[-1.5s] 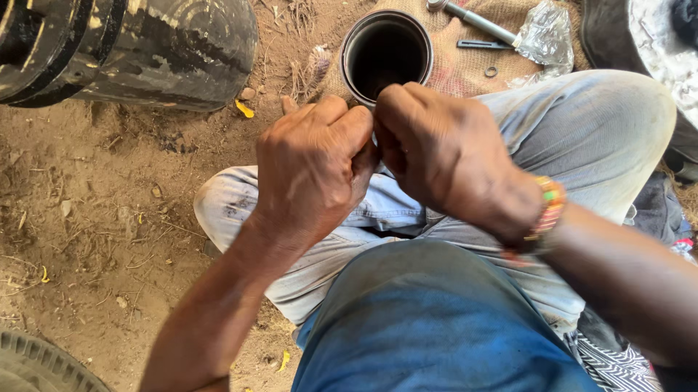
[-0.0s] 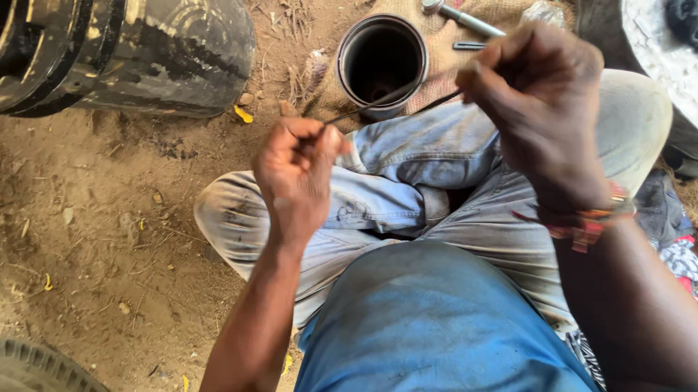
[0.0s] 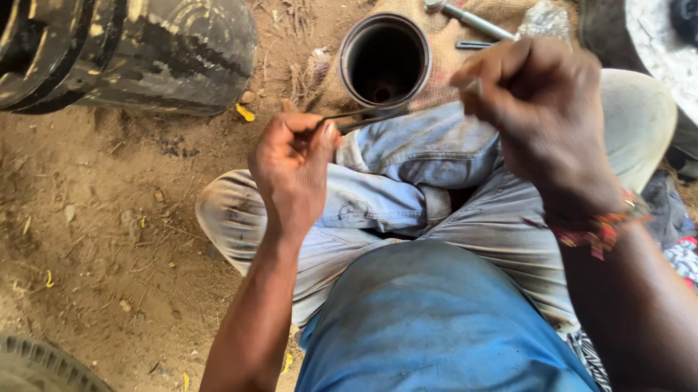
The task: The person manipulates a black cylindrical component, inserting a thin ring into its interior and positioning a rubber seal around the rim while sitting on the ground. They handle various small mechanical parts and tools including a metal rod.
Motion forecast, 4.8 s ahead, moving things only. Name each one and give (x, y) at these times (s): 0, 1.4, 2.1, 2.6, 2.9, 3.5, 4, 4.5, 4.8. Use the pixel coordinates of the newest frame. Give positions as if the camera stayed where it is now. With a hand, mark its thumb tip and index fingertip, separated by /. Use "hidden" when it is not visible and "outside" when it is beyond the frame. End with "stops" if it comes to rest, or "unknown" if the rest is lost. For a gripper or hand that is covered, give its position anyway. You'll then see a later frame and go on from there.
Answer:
thin black rubber seal ring: (387, 109) (340, 133) (369, 148) (395, 162) (393, 177) (388, 174) (393, 163) (412, 134) (406, 155)
left hand: (334, 128)/(328, 128) (311, 71)/(296, 83) (332, 130)/(321, 128) (350, 169)/(350, 166) (347, 173)/(351, 175) (352, 174)/(351, 169) (362, 160)/(353, 159) (384, 153)/(375, 151) (390, 138)/(378, 130)
right hand: (465, 97)/(481, 95) (385, 198)/(389, 201) (427, 169)/(422, 167) (438, 137)/(440, 121) (433, 153)/(428, 167) (448, 147)/(433, 154) (427, 148)/(420, 141) (428, 156)/(404, 142) (412, 155)/(385, 165)

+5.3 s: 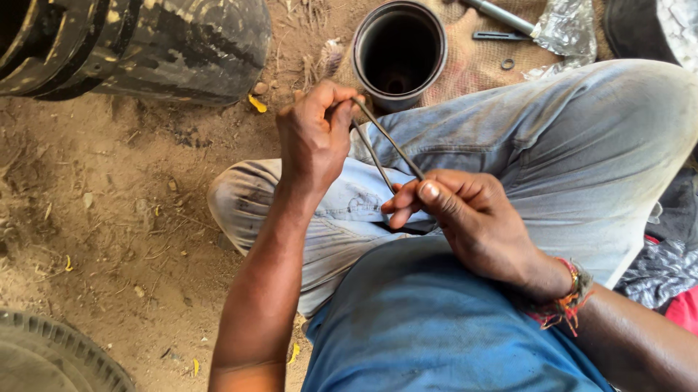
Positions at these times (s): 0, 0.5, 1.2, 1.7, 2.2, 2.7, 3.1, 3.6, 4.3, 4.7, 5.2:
thin black rubber seal ring: (385, 150) (374, 155) (392, 66) (395, 50) (391, 49) (389, 48) (389, 47) (388, 49) (395, 44) stops
left hand: (350, 100)/(351, 95) (350, 90)/(349, 91) (346, 52)/(338, 56) (352, 7)/(345, 21) (355, 13)/(348, 27) (355, 10)/outside (357, 9)/(367, 4) (353, 25)/(360, 13) (352, 32)/(365, 17) (369, 18)/outside (361, 57)/(373, 10)
right hand: (428, 188)/(397, 201) (404, 230)/(383, 240) (437, 53)/(450, 24) (438, 2)/(438, 5) (432, 16)/(436, 17) (423, 17)/(415, 6) (424, 12)/(406, 3) (426, 23)/(412, 7) (430, 33)/(419, 8) (434, 31)/(434, 9) (436, 34)/(435, 22)

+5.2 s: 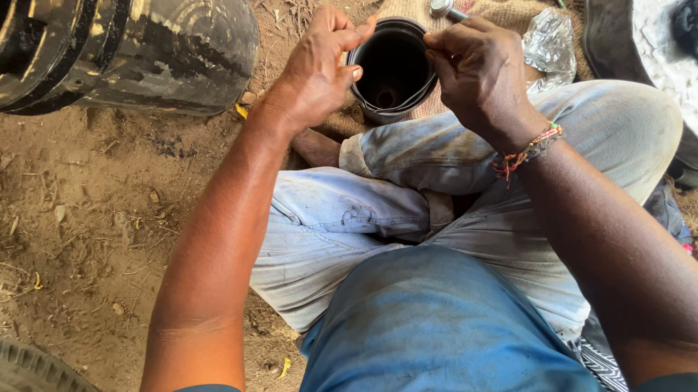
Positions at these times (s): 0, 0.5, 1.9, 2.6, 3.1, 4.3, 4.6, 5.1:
left hand: (360, 74)/(372, 31) (354, 72)/(368, 33) (364, 96)/(378, 24) (362, 102)/(376, 31) (368, 109)/(378, 29) (370, 88)/(367, 44) (385, 99)/(371, 14) (393, 112)/(375, 22)
right hand: (432, 54)/(431, 43) (414, 98)/(426, 42) (368, 120)/(370, 111) (385, 130)/(372, 120) (407, 154)/(376, 112) (422, 153)/(401, 115) (424, 137)/(412, 113) (429, 77)/(435, 76)

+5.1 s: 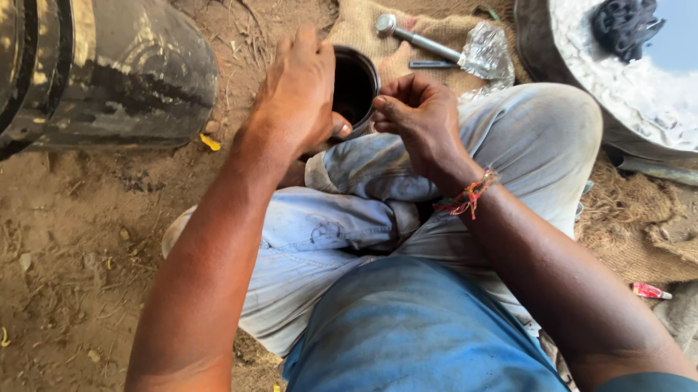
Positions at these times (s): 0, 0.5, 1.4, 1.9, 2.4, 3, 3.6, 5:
left hand: (348, 132)/(321, 49) (341, 124)/(319, 40) (346, 132)/(336, 39) (345, 130)/(339, 37) (344, 135)/(338, 39) (342, 141)/(339, 42) (346, 140)/(326, 35) (343, 145)/(316, 51)
right hand: (378, 96)/(385, 94) (377, 86)/(377, 53) (369, 84)/(358, 54) (364, 76)/(358, 46) (372, 87)/(352, 50) (373, 72)/(367, 66) (357, 51)/(360, 58) (350, 47)/(353, 53)

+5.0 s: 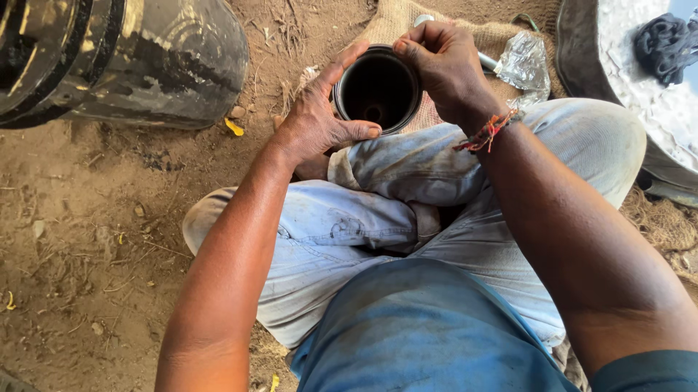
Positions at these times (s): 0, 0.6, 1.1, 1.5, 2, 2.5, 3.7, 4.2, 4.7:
left hand: (379, 142)/(362, 44) (378, 144)/(366, 40) (381, 139)/(361, 39) (382, 141)/(368, 35) (382, 125)/(387, 39) (382, 122)/(395, 38) (383, 132)/(399, 36) (382, 140)/(378, 36) (384, 141)/(388, 41)
right hand: (395, 43)/(398, 50) (416, 84)/(408, 62) (407, 107)/(409, 61) (405, 106)/(418, 58) (418, 81)/(413, 72) (416, 65)/(424, 65) (410, 47)/(419, 53) (402, 46)/(404, 46) (401, 45)/(408, 49)

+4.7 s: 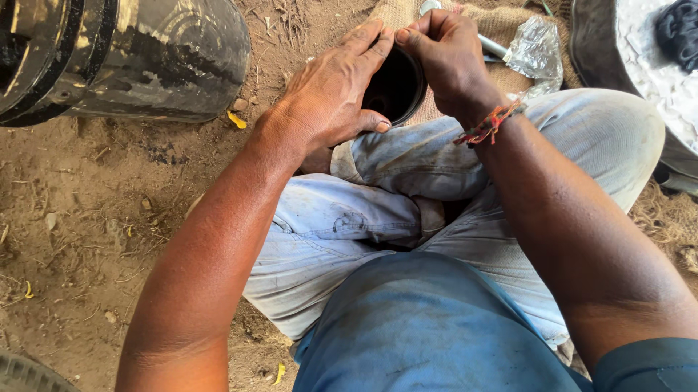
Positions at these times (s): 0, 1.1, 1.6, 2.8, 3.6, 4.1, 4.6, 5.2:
left hand: (383, 134)/(387, 30) (382, 135)/(409, 38) (382, 137)/(406, 44) (380, 134)/(402, 38) (383, 135)/(407, 37) (385, 135)/(407, 32) (367, 134)/(391, 35) (363, 131)/(376, 38)
right hand: (401, 35)/(408, 39) (412, 47)/(415, 51) (420, 66)/(417, 57) (409, 109)/(414, 62) (419, 121)/(423, 65) (411, 118)/(421, 69) stops

